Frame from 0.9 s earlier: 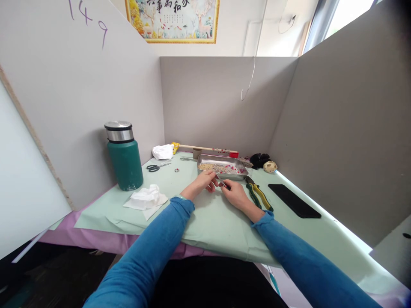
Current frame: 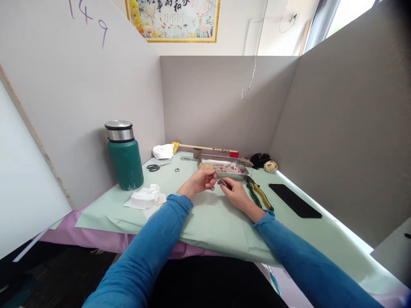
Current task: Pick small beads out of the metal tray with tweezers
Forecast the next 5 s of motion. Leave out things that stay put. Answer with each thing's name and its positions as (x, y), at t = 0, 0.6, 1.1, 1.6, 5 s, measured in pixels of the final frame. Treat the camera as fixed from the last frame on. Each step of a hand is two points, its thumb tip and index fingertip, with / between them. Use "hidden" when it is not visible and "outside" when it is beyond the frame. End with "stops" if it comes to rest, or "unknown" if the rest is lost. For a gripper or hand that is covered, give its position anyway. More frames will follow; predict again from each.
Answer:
right hand: (223, 186)/(218, 185) (224, 185)/(220, 185) (223, 186)/(218, 185) (223, 187)/(219, 186) (217, 170)/(215, 174)

